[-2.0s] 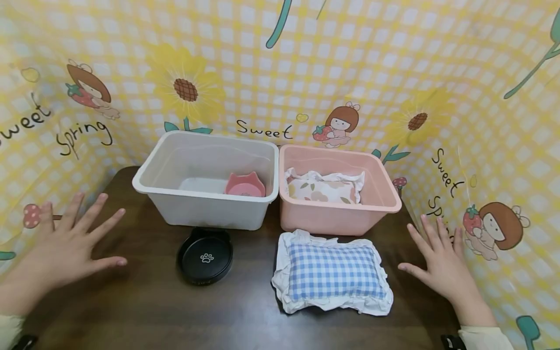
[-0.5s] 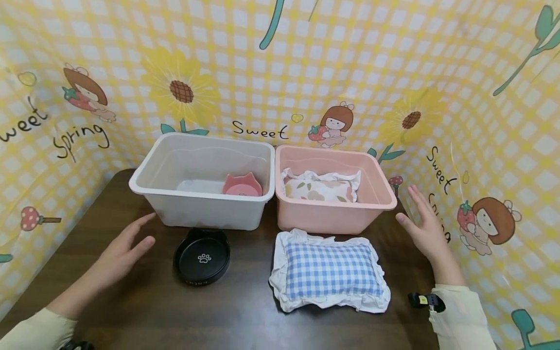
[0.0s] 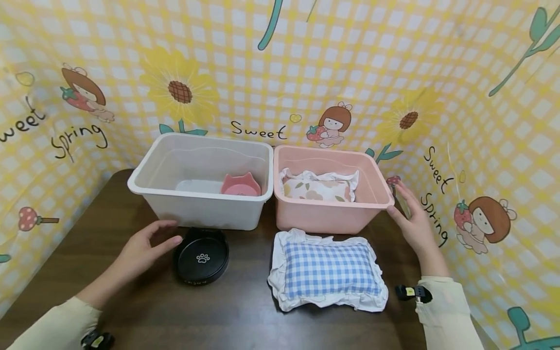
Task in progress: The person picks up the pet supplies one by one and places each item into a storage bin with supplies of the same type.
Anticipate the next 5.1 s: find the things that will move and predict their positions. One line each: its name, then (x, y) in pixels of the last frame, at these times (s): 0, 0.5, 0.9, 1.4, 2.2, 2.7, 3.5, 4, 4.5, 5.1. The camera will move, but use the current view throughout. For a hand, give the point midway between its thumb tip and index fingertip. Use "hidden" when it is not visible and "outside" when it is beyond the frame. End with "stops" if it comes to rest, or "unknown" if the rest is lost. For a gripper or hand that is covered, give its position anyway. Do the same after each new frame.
black pet bowl with paw print: (202, 258) (202, 258) (202, 258) (201, 257) (191, 249) (173, 216) (172, 168) (174, 153) (182, 161) (187, 168)
left hand: (172, 230) (184, 233) (185, 232) (186, 231) (180, 219) (162, 184) (166, 136) (169, 127) (178, 139) (180, 147)

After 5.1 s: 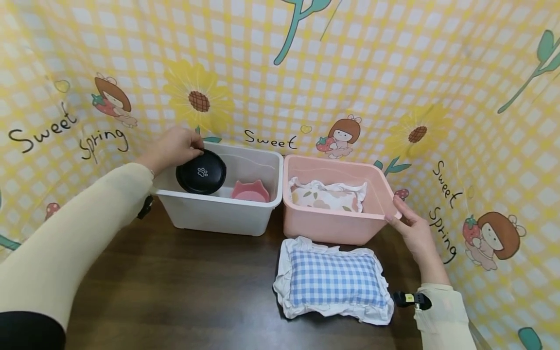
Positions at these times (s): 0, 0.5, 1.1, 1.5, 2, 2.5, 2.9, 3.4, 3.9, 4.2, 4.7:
black pet bowl with paw print: (201, 172) (202, 180) (202, 183) (203, 185) (207, 189) stops
left hand: (195, 152) (198, 161) (197, 167) (196, 168) (199, 164) (201, 163) (202, 163) (205, 169) (213, 191) (231, 218) (261, 251)

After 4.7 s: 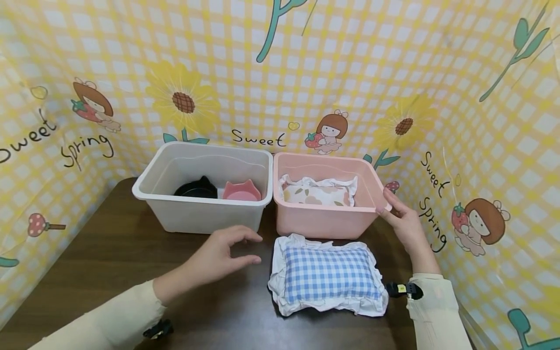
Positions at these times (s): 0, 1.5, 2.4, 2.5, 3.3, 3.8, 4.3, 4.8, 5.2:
blue gingham pillow with white ruffle: (328, 275) (331, 275) (329, 278) (326, 278) (312, 269) (311, 255) (315, 213) (322, 182) (321, 162)
left hand: (253, 250) (285, 270) (281, 272) (279, 271) (261, 262) (255, 247) (255, 208) (266, 175) (273, 159)

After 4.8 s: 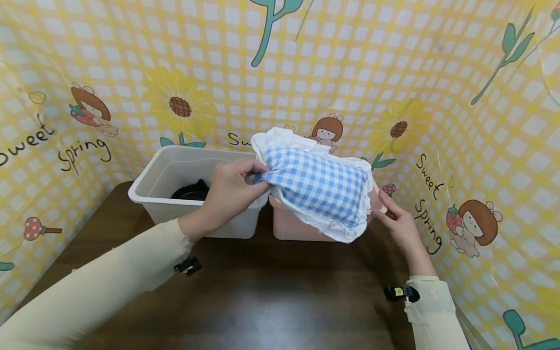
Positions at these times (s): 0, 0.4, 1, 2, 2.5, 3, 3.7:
blue gingham pillow with white ruffle: (316, 184) (315, 165) (323, 171) (329, 186) (326, 189) (323, 193) (324, 194)
left hand: (260, 177) (267, 162) (285, 165) (301, 183) (292, 190) (288, 187) (260, 188)

